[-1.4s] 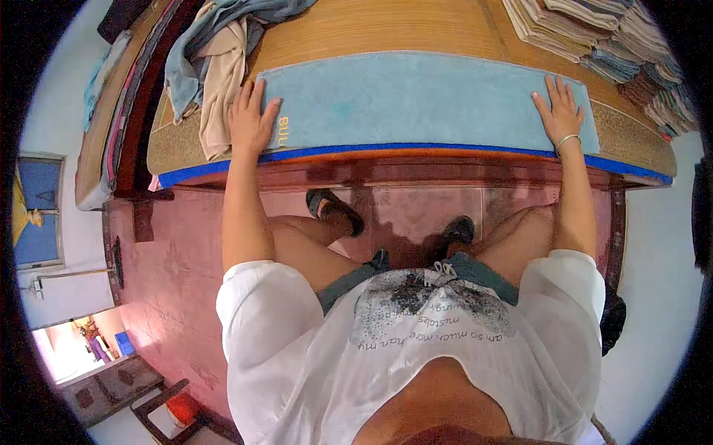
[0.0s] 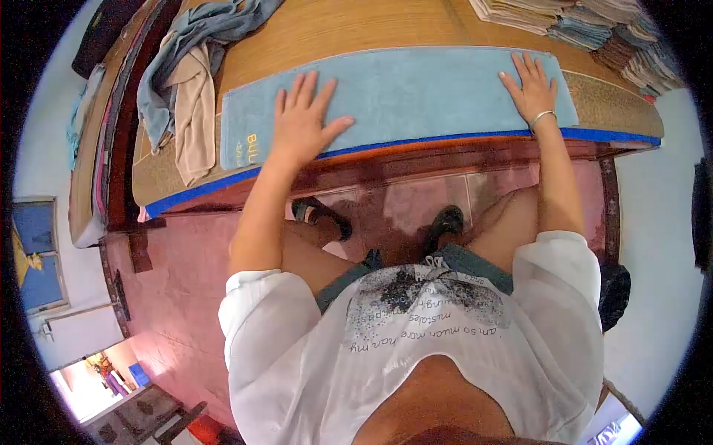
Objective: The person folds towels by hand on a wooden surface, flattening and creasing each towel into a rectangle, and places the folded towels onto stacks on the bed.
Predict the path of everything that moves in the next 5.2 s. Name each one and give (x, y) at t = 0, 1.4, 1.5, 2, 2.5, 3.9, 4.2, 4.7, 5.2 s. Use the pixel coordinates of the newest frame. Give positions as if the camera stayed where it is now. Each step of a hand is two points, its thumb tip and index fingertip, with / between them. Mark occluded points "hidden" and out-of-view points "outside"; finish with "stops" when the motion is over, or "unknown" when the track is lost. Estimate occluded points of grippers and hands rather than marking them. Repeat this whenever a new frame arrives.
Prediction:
light blue towel with yellow lettering: (399, 95) (399, 95) (399, 95) (400, 97) (396, 98) (404, 81) (408, 75) stops
left hand: (347, 119)/(332, 80) (280, 103)/(257, 81) (265, 101)/(242, 83) (230, 100)/(219, 97) (234, 94)/(221, 95) (392, 108)/(380, 74) (388, 103)/(379, 72) (381, 98)/(377, 77) (384, 100)/(381, 97)

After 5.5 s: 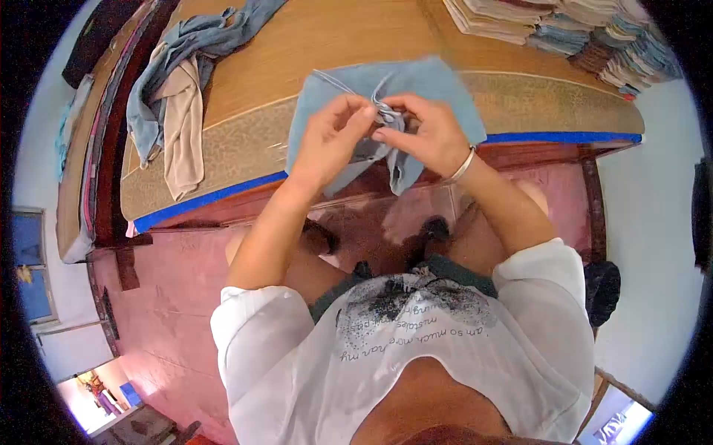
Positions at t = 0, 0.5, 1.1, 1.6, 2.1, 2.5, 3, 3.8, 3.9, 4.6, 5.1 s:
light blue towel with yellow lettering: (390, 87) (397, 143) (474, 153) (492, 131) (486, 110) (355, 107) (365, 97) (357, 95) stops
left hand: (373, 114)/(374, 113) (336, 102)/(337, 65) (368, 142)/(373, 109) (394, 175)/(399, 146) (355, 139)/(345, 111) (225, 109)/(213, 77) (281, 99)/(261, 82) (280, 115)/(267, 101) (280, 118)/(267, 102) (336, 99)/(320, 71) (327, 98)/(305, 71)
right hand: (382, 135)/(382, 112) (477, 123)/(466, 97) (602, 93)/(590, 61) (633, 62)/(628, 35) unknown

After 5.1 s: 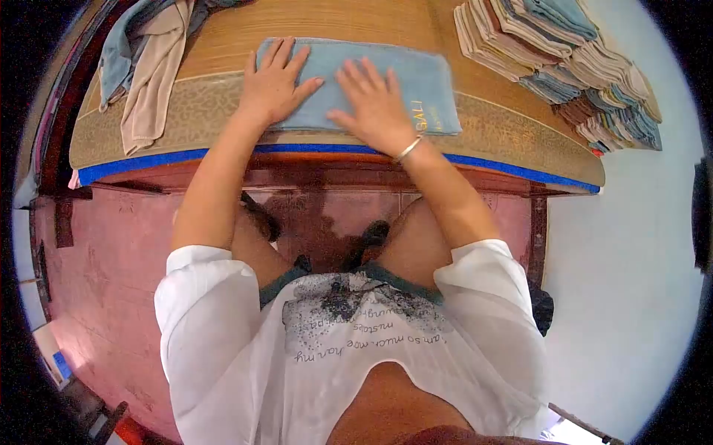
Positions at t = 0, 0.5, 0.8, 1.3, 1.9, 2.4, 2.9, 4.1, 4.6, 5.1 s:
light blue towel with yellow lettering: (352, 87) (352, 87) (352, 87) (352, 87) (352, 87) (356, 86) (355, 84) (306, 73) (302, 73) (312, 74)
left hand: (318, 80)/(304, 45) (317, 80)/(303, 46) (349, 86)/(346, 51) (292, 56)/(274, 31) (337, 91)/(335, 58) (330, 82)/(318, 48) (371, 105)/(367, 65) (284, 62)/(269, 32) (267, 69)/(257, 41) (277, 70)/(257, 54)
right hand: (331, 115)/(341, 71) (425, 99)/(451, 77) (360, 79)/(375, 47) (403, 81)/(424, 57) (358, 118)/(368, 78) (452, 103)/(464, 109) (437, 117)/(452, 120) (341, 115)/(333, 70) (353, 112)/(350, 69) (360, 81)/(372, 72)

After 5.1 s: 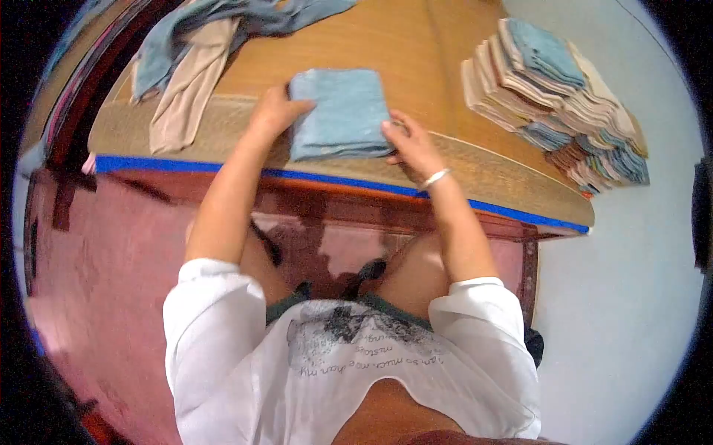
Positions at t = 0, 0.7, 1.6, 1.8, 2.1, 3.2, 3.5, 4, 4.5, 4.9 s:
light blue towel with yellow lettering: (339, 113) (362, 97) (373, 106) (396, 101) outside (549, 50) stops
left hand: (307, 105)/(289, 87) (328, 88)/(332, 75) (343, 98)/(340, 77) (327, 84)/(328, 83) (329, 85)/(323, 86) (342, 96)/(333, 88) (346, 106)/(339, 92) (362, 116)/(361, 100) (362, 123)/(360, 112) (364, 125)/(364, 119)
right hand: (382, 125)/(389, 117) (423, 110)/(413, 98) (409, 119)/(405, 108) (430, 99)/(428, 84) outside (595, 69)/(612, 76) (551, 13)/(563, 4) (528, 39)/(546, 38) (416, 88)/(427, 49) (413, 145)/(423, 121)

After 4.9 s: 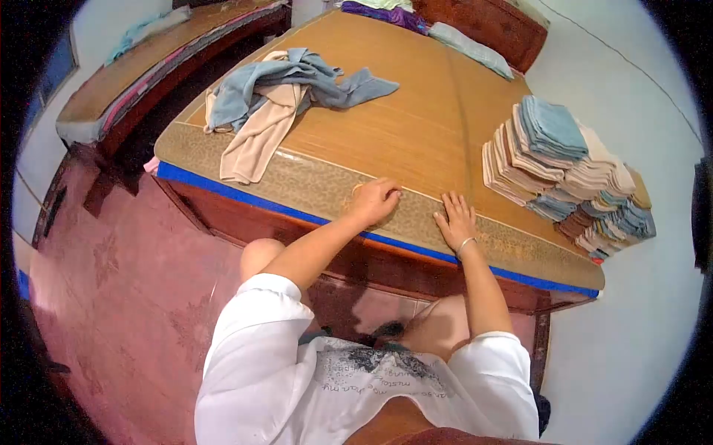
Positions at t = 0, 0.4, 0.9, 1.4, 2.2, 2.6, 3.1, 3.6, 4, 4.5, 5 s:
light blue towel with ink stain: (265, 73) (265, 73) (265, 73) (265, 73) (291, 73) (396, 182) (400, 183) (428, 218) (454, 254) (457, 255) (470, 259)
left hand: (399, 194)/(399, 189) (400, 223)/(402, 211) (403, 218)/(406, 202) (294, 85)/(294, 61) (325, 67)/(316, 70) (431, 265)/(439, 257) (386, 222)/(381, 196) (399, 252)/(400, 228) (329, 245)/(327, 240) (372, 269)/(372, 263) (431, 248)/(433, 229)
right hand: (436, 215)/(446, 195) (435, 223)/(444, 205) (440, 224)/(450, 206) (445, 221)/(454, 207) (446, 220)/(454, 207) (449, 220)/(455, 209) (433, 221)/(437, 203) (479, 197)/(477, 194) (510, 275)/(517, 271) (485, 246)/(505, 231) (498, 246)/(499, 241)

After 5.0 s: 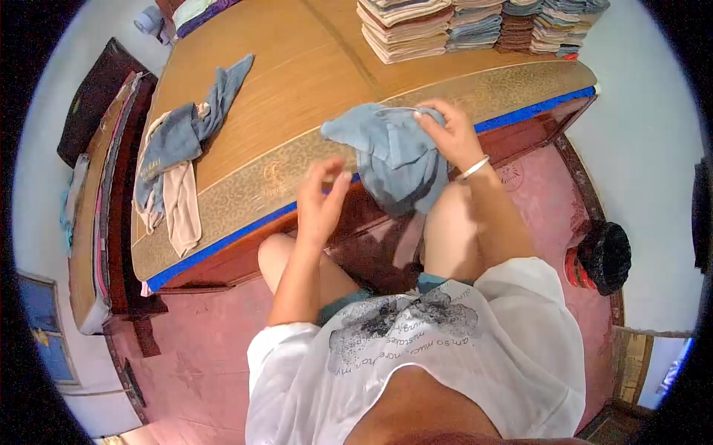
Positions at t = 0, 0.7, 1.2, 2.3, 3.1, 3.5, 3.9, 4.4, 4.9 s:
light blue towel with ink stain: (399, 154) (353, 148) (268, 153) (327, 199) (342, 193) (336, 176) (336, 184) (337, 171) (337, 171)
left hand: (347, 176)/(337, 156) (217, 96)/(231, 83) unknown
right hand: (418, 118)/(418, 111) (421, 139)/(415, 123) (498, 123)/(496, 104) (447, 109)/(449, 98) (457, 92)/(454, 93) (451, 60)/(452, 60) (428, 76)/(433, 65) (497, 97)/(493, 95) (466, 164)/(460, 156)

